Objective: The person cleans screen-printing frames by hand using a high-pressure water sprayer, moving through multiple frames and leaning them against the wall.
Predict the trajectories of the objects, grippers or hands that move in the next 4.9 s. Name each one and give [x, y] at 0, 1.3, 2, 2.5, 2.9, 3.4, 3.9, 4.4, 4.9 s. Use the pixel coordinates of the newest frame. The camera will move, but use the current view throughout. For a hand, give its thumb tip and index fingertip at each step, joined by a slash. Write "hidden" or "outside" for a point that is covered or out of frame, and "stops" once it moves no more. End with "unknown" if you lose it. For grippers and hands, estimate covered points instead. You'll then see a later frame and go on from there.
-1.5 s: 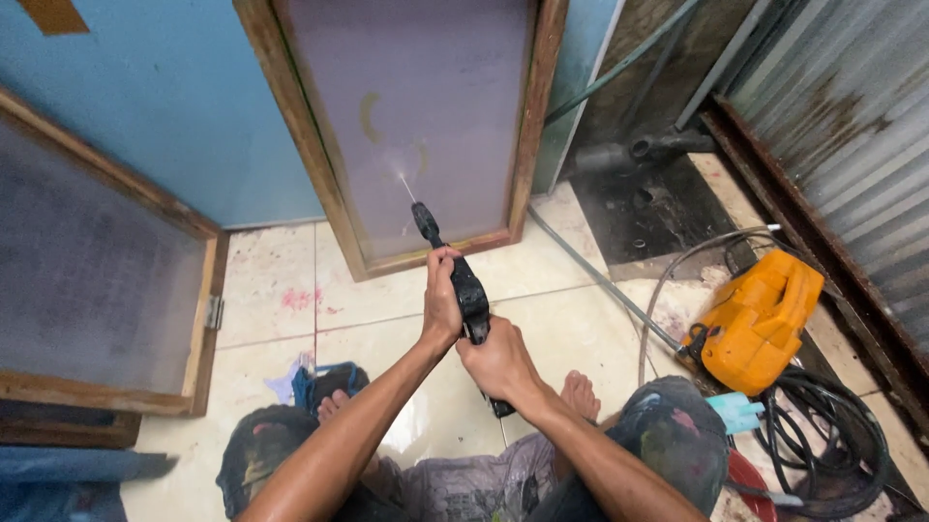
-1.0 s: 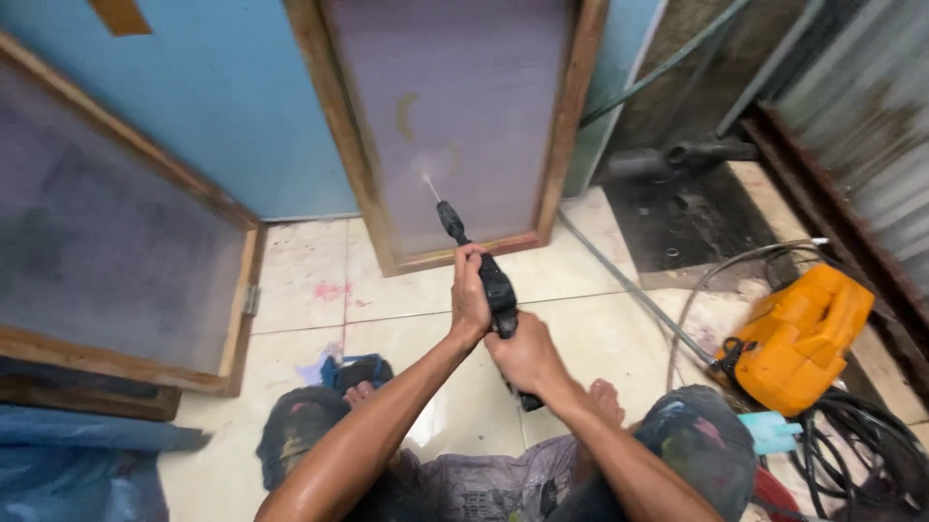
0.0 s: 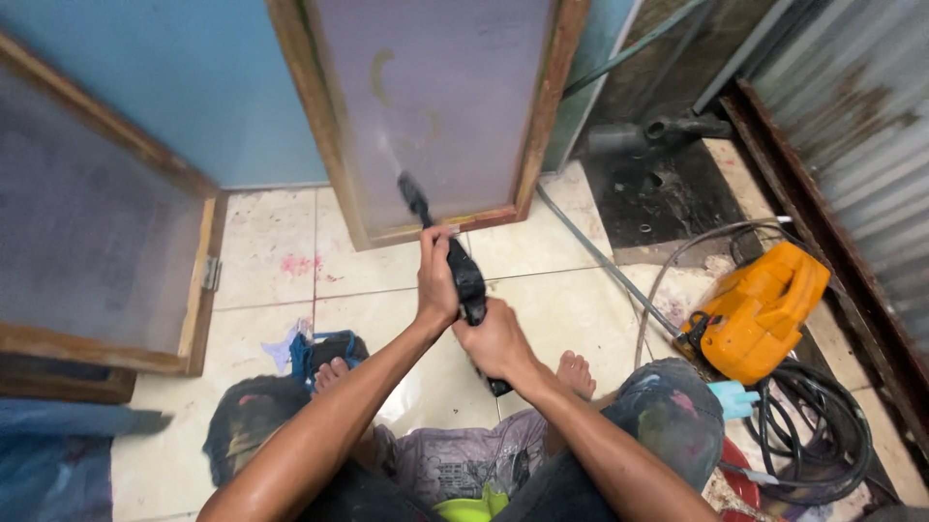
black pressure washer spray gun: [464, 276] [478, 312] [474, 300] [461, 294] [453, 288] [441, 277] [439, 280] [436, 267] [422, 218]
left hand: [443, 237]/[452, 234] [473, 273]/[479, 276] [456, 266]/[463, 260] [435, 263]/[444, 252] [421, 252]/[431, 242] [408, 236]/[421, 228] [409, 245]/[420, 240] [410, 232]/[421, 226] [385, 170]/[402, 163]
right hand: [463, 318]/[470, 333] [456, 352]/[453, 360] [465, 350]/[460, 364] [460, 339]/[460, 356] [455, 329]/[455, 342] [442, 325]/[448, 337] [439, 327]/[441, 340] [438, 315]/[439, 328] [423, 281]/[427, 291]

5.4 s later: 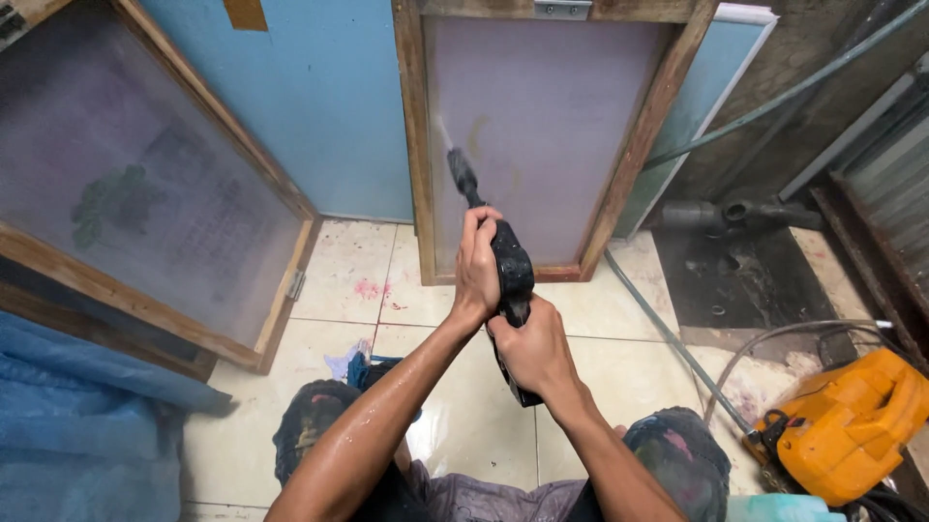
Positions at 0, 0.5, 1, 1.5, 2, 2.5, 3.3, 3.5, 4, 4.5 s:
black pressure washer spray gun: [511, 265] [519, 250] [611, 251] [605, 345] [522, 364] [505, 357] [491, 358] [490, 358] [491, 352] [489, 328]
left hand: [488, 224]/[501, 220] [499, 208]/[514, 200] [604, 203]/[618, 194] [607, 306]/[608, 305] [501, 332]/[507, 330] [487, 322]/[494, 320] [474, 329]/[483, 328] [475, 327]/[484, 325] [476, 318]/[483, 317] [472, 290]/[480, 286]
right hand: [503, 324]/[506, 334] [514, 312]/[515, 317] [585, 309]/[588, 310] [589, 381]/[585, 392] [521, 406]/[522, 411] [500, 407]/[500, 411] [489, 408]/[490, 414] [487, 407]/[489, 415] [491, 402]/[493, 405] [487, 377]/[490, 376]

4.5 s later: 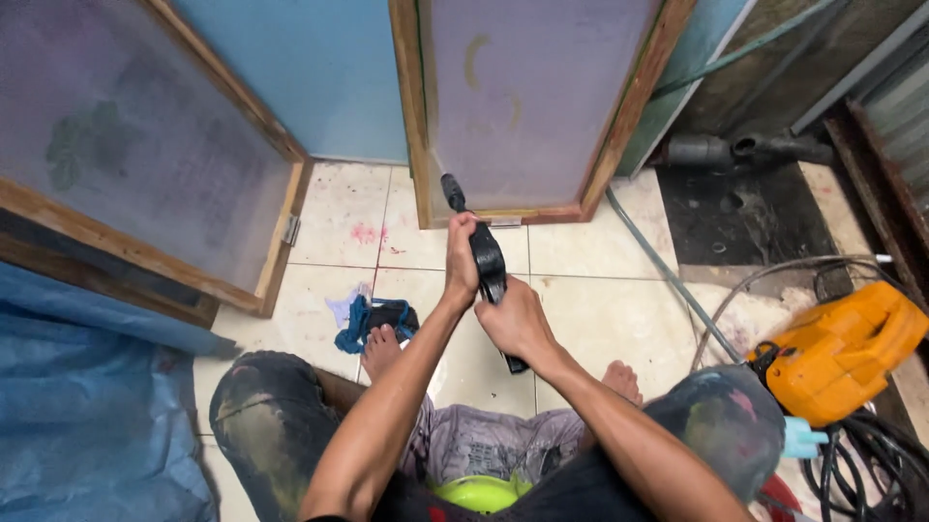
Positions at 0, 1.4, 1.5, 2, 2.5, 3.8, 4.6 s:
black pressure washer spray gun: [486, 260] [478, 271] [478, 270] [480, 262] [480, 251] [489, 232] [490, 236]
left hand: [469, 222]/[478, 218] [463, 238]/[471, 240] [461, 232]/[469, 231] [460, 229]/[467, 224] [459, 218]/[468, 213] [474, 194]/[481, 188] [472, 200]/[479, 195]
right hand: [485, 306]/[488, 306] [484, 318]/[483, 319] [484, 319]/[483, 319] [486, 310]/[485, 312] [486, 300]/[486, 305] [497, 283]/[496, 291] [499, 287]/[496, 294]

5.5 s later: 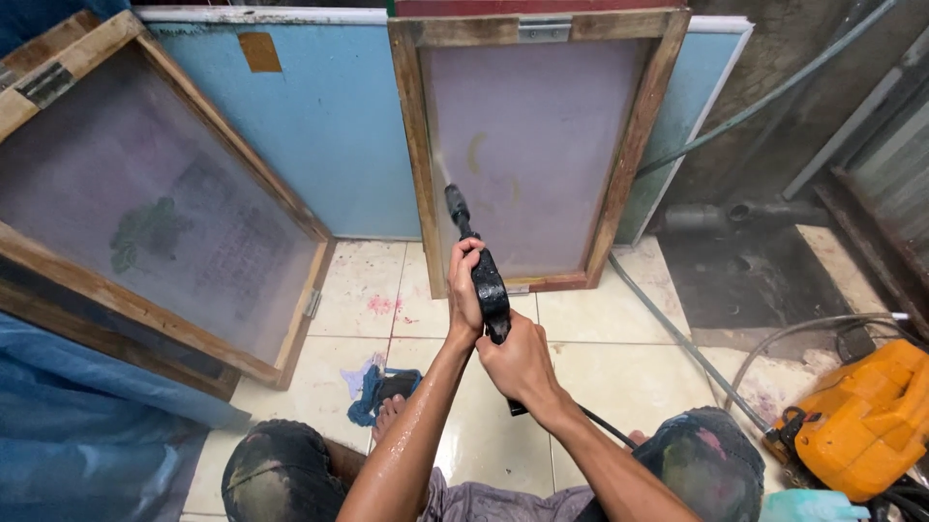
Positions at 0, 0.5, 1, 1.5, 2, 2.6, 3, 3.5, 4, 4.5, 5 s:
black pressure washer spray gun: [489, 290] [492, 307] [492, 309] [490, 306] [489, 290] [488, 283] [487, 279] [484, 280] [484, 279] [482, 283] [487, 278]
left hand: [474, 254]/[483, 247] [477, 271]/[484, 270] [474, 276]/[481, 273] [474, 271]/[480, 268] [472, 260]/[478, 256] [473, 249]/[481, 243] [467, 240]/[474, 235] [467, 245]/[474, 239] [468, 242]/[476, 237] [466, 249]/[474, 244] [468, 236]/[475, 230]

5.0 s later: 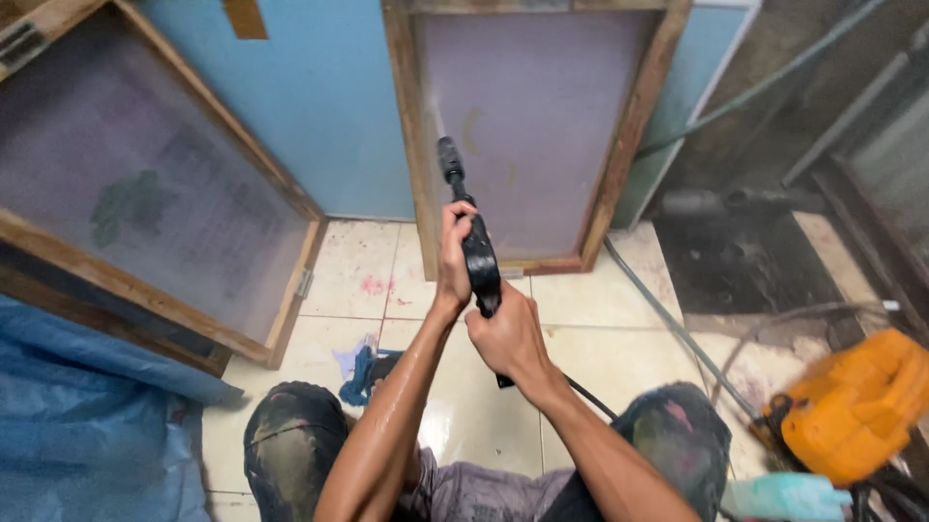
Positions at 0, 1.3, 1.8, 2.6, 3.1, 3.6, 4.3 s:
black pressure washer spray gun: [480, 261] [494, 321] [482, 350] [471, 353] [558, 349] [597, 363] [620, 345]
left hand: [461, 218]/[469, 212] [476, 291]/[484, 288] [466, 317]/[473, 316] [458, 322]/[466, 321] [556, 312]/[566, 318] [599, 323]/[606, 335] [628, 316]/[641, 312]
right hand: [479, 312]/[484, 318] [490, 363]/[496, 372] [480, 395]/[485, 403] [472, 397]/[478, 405] [538, 381]/[544, 391] [577, 381]/[575, 389] [591, 363]/[592, 373]

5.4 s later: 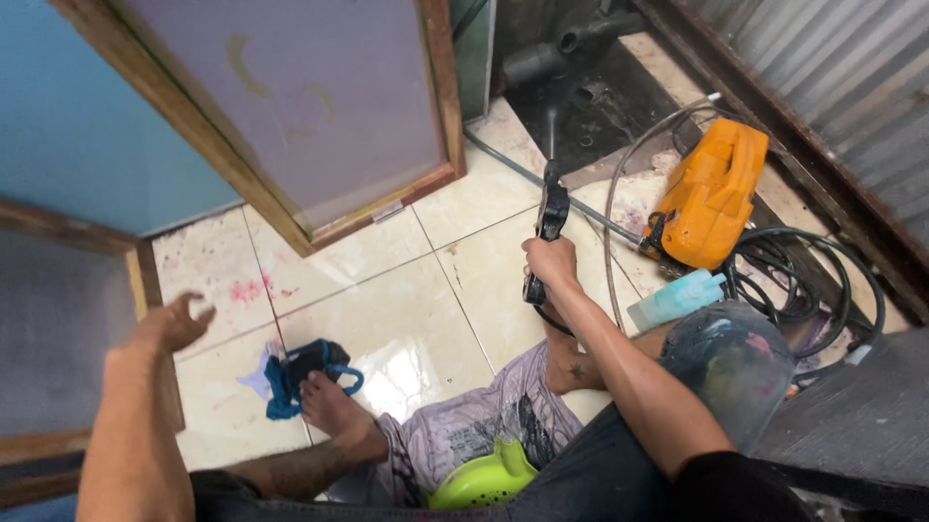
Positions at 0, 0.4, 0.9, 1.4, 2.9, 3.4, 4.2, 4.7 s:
black pressure washer spray gun: [552, 215] [549, 215] [495, 253] [511, 249] [475, 255] [485, 243] [480, 230] [499, 231]
plain wooden screen frame with yellow marks: [316, 61] [316, 61] [316, 61] [301, 48] outside outside outside outside
red screen frame: hidden hidden hidden [268, 24] [268, 24] [268, 24] [273, 41] [302, 120]
left hand: [212, 309]/[200, 297] [203, 301]/[192, 291] [191, 160]/[160, 116] outside outside outside outside outside
right hand: [528, 247]/[532, 251] [528, 247]/[527, 248] [487, 299]/[493, 282] [483, 282]/[491, 284] [458, 285]/[466, 288] [465, 267]/[470, 272] [459, 257]/[463, 263] [474, 259]/[477, 265]

